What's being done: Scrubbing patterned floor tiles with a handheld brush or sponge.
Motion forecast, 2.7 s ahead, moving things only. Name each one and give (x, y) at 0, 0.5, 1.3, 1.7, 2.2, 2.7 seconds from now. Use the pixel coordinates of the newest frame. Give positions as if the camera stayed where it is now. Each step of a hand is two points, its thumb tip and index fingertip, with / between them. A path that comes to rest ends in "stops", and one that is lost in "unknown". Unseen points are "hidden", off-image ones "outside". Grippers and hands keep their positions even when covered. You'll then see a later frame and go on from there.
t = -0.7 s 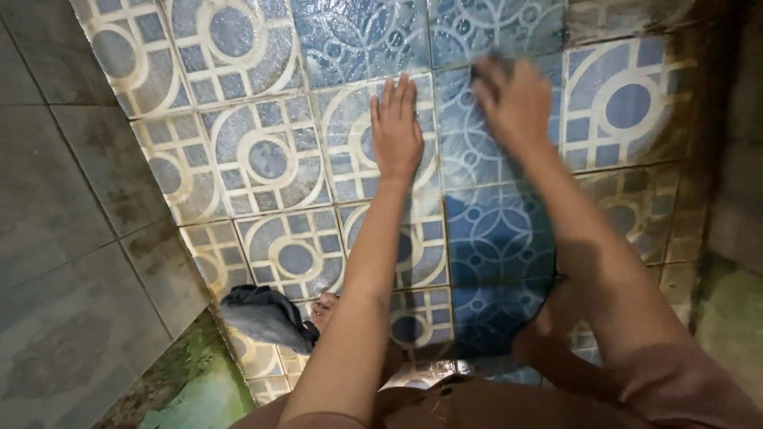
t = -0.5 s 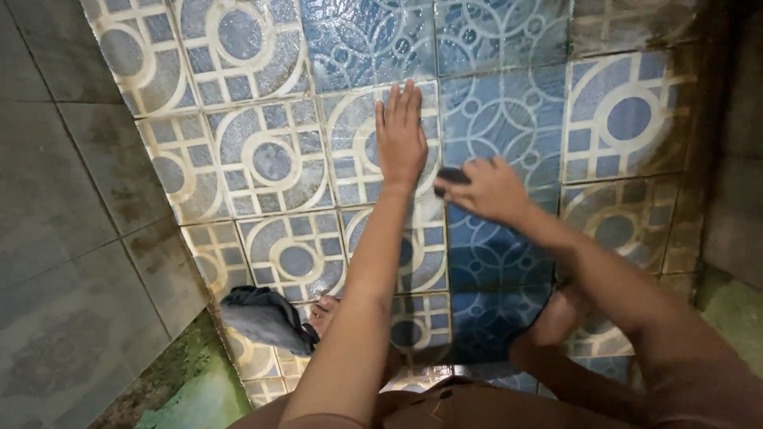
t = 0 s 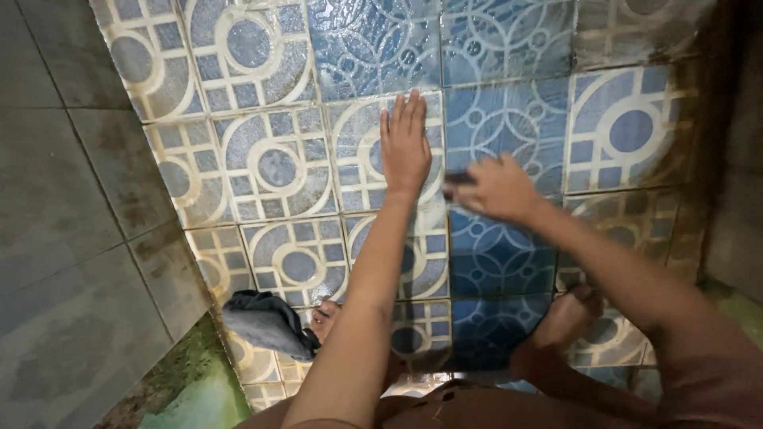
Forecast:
small dark scrub brush: (460, 184) (456, 145) (480, 138) (472, 190) (473, 143) (501, 143)
right hand: (452, 198)/(461, 187) (444, 158)/(465, 147) (468, 153)/(474, 140) (460, 206)/(474, 199) (462, 143)/(466, 143) (494, 143)/(500, 154)

